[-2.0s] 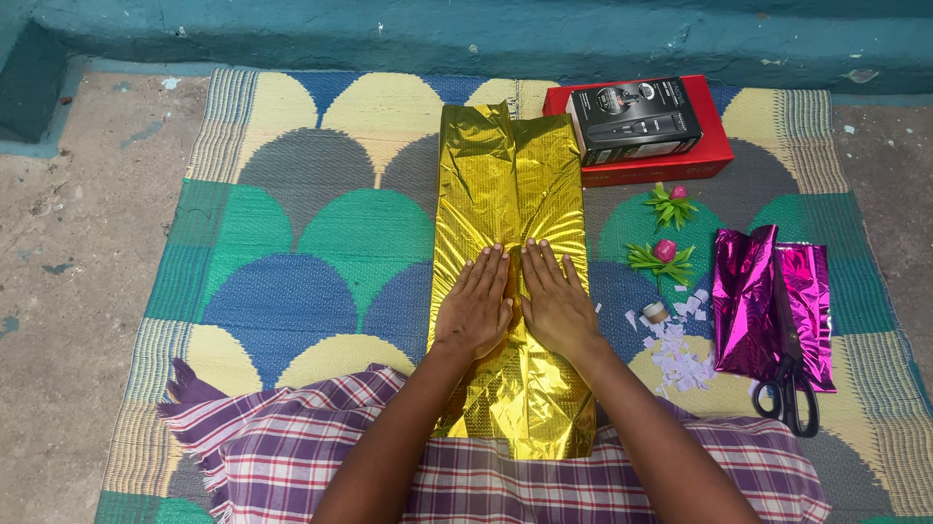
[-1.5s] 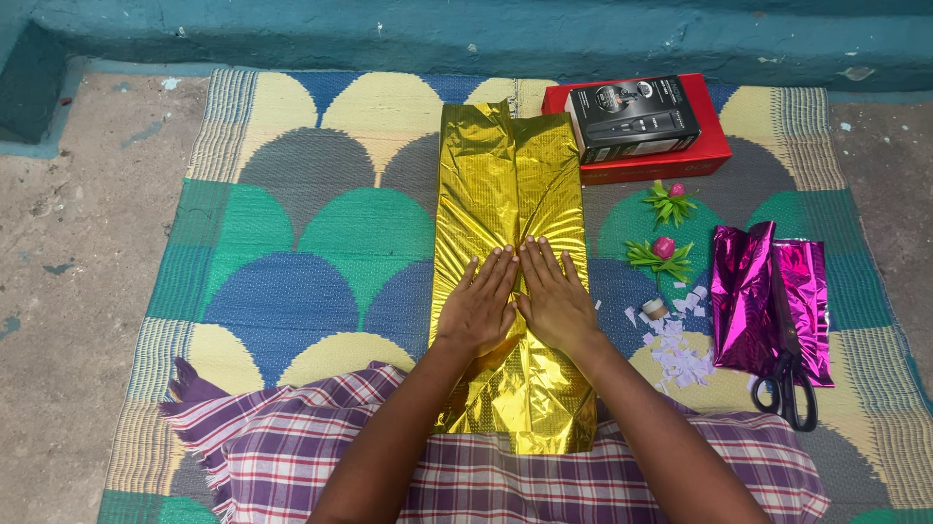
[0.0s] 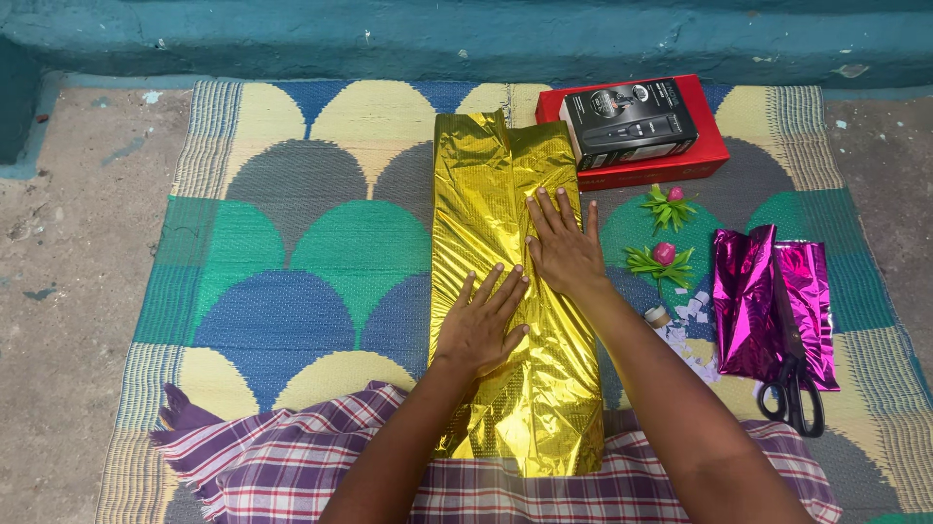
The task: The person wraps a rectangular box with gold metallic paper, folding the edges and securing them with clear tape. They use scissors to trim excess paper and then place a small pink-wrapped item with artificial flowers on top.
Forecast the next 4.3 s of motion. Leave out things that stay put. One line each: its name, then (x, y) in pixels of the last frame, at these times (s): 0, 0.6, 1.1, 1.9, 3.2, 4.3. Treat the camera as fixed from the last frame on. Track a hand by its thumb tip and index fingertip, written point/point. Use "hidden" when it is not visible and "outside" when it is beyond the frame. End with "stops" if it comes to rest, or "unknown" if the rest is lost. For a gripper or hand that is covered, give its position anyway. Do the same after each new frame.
left hand: (529, 325)/(525, 277) (532, 328)/(529, 273) (539, 327)/(530, 269) (543, 342)/(528, 282) (542, 348)/(528, 284) (532, 329)/(523, 273)
right hand: (532, 238)/(532, 197) (524, 330)/(519, 309) (550, 408)/(546, 398) (524, 135)/(526, 122) (517, 123)/(522, 115) (535, 341)/(541, 293)

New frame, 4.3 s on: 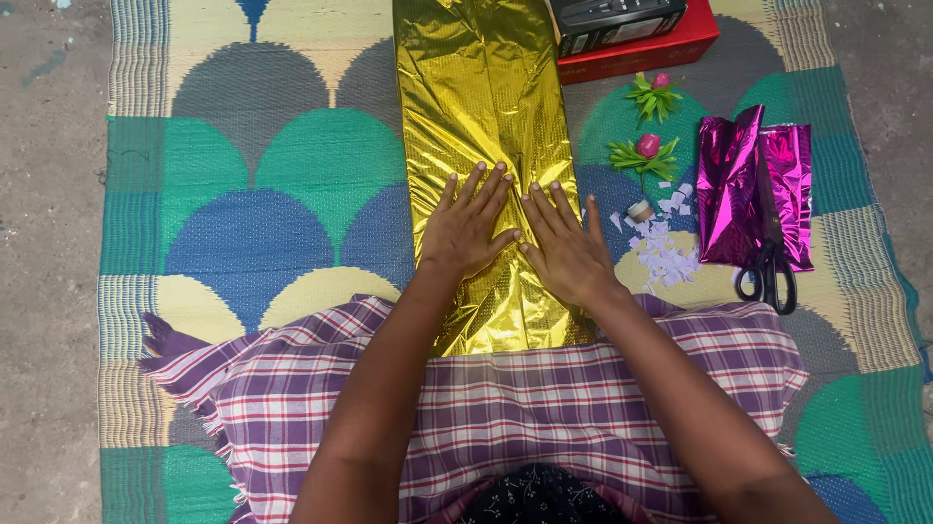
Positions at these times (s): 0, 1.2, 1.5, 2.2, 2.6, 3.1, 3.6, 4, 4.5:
right hand: (525, 244)/(528, 195) (524, 328)/(505, 300) (532, 325)/(506, 316) (510, 293)/(486, 293) (504, 316)/(482, 302) (507, 316)/(479, 303) (511, 314)/(482, 303) (507, 310)/(482, 302) (501, 358)/(483, 351)

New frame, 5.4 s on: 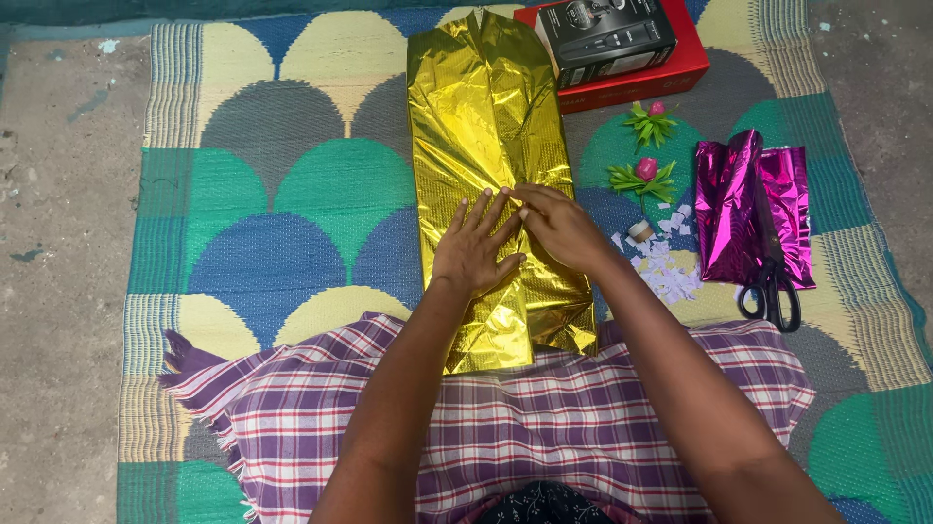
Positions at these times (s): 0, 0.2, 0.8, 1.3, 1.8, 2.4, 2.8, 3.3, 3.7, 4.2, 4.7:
gold metallic wrapping paper: (496, 189) (496, 195) (499, 213) (500, 211) (499, 211) (496, 212) stops
left hand: (525, 256)/(522, 210) (526, 262)/(516, 209) (531, 268)/(524, 218) (513, 249)/(502, 200) (494, 236)/(482, 189) (500, 219)/(475, 164) (496, 223)/(484, 175) (500, 221)/(489, 172) (505, 223)/(491, 172) (500, 218)/(473, 158) (502, 221)/(477, 164)
right hand: (529, 214)/(521, 192) (513, 180)/(512, 146) (513, 171)/(505, 143) (509, 180)/(504, 146) (506, 187)/(504, 150) (497, 182)/(500, 153) (495, 187)/(502, 151) (506, 202)/(498, 132) (509, 200)/(499, 129) (518, 194)/(500, 128) (518, 190)/(501, 125)

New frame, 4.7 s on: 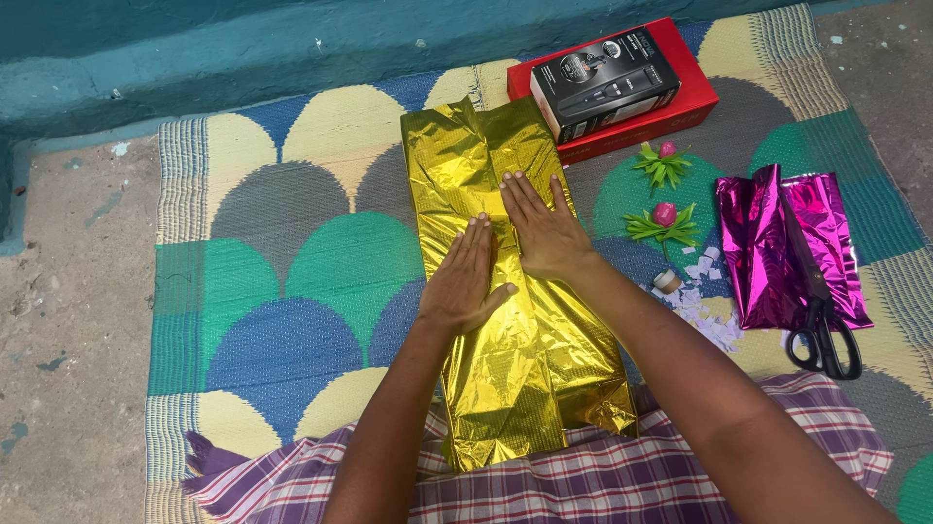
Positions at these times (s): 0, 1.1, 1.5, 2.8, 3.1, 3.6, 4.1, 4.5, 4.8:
left hand: (517, 283)/(485, 225) (503, 282)/(484, 226) (466, 278)/(467, 226) (506, 271)/(500, 230) (519, 283)/(501, 228) (522, 289)/(501, 229) (522, 288)/(500, 227) (521, 278)/(498, 222) (517, 273)/(492, 220)
right hand: (531, 247)/(506, 183) (519, 243)/(506, 186) (519, 233)/(509, 183) (509, 236)/(501, 186) (512, 234)/(502, 181) (522, 214)/(514, 165) (545, 295)/(538, 244) (541, 295)/(532, 246) (542, 295)/(531, 247)

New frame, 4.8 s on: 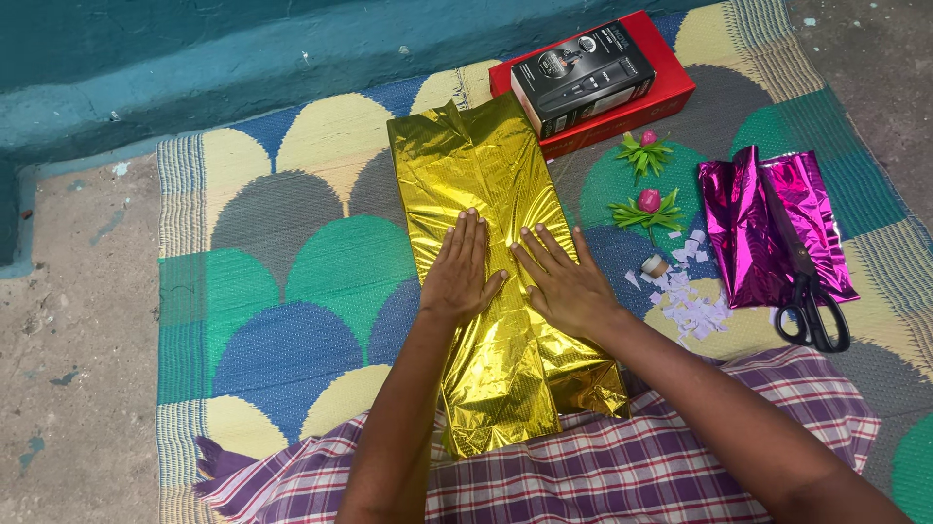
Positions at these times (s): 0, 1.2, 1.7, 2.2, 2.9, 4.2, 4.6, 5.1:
small roll of clear tape: (655, 266) hidden (620, 233) (505, 261) (505, 264) (518, 261) stops
left hand: (506, 271)/(480, 220) (518, 291)/(493, 223) (522, 292)/(497, 222) (522, 291)/(499, 224) (503, 281)/(487, 249) (525, 270)/(513, 266) (529, 273)/(519, 267) (527, 275)/(521, 265)
right hand: (531, 290)/(518, 244) (641, 242)/(640, 222) (614, 240)/(621, 226) (510, 276)/(511, 245) (511, 274)/(509, 247) (537, 269)/(531, 258) (534, 270)/(536, 254) (537, 274)/(541, 264)

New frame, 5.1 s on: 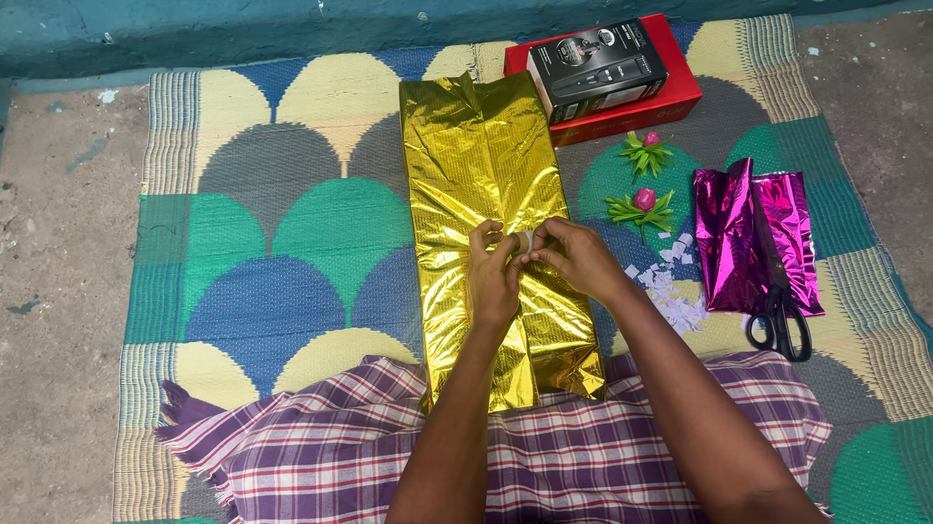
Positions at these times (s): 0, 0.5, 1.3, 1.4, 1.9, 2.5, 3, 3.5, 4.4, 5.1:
small roll of clear tape: (523, 243) (526, 243) (528, 244) (528, 244) (528, 248) (528, 250) (527, 252) (527, 245) (602, 267) hidden
left hand: (526, 254)/(521, 243) (524, 255)/(521, 244) (532, 256)/(522, 248) (531, 256)/(521, 247) (536, 261)/(524, 247) (534, 266)/(527, 253) (531, 268)/(528, 257) (525, 268)/(531, 248) (512, 246)/(497, 218) (492, 258)/(494, 212)
right hand: (536, 254)/(541, 244) (542, 242)/(542, 233) (543, 251)/(550, 224) (543, 254)/(545, 229) (541, 259)/(547, 252) (543, 264)/(546, 258) (541, 267)/(543, 260) (525, 274)/(526, 263) (598, 274)/(629, 227) (527, 248)/(530, 199)

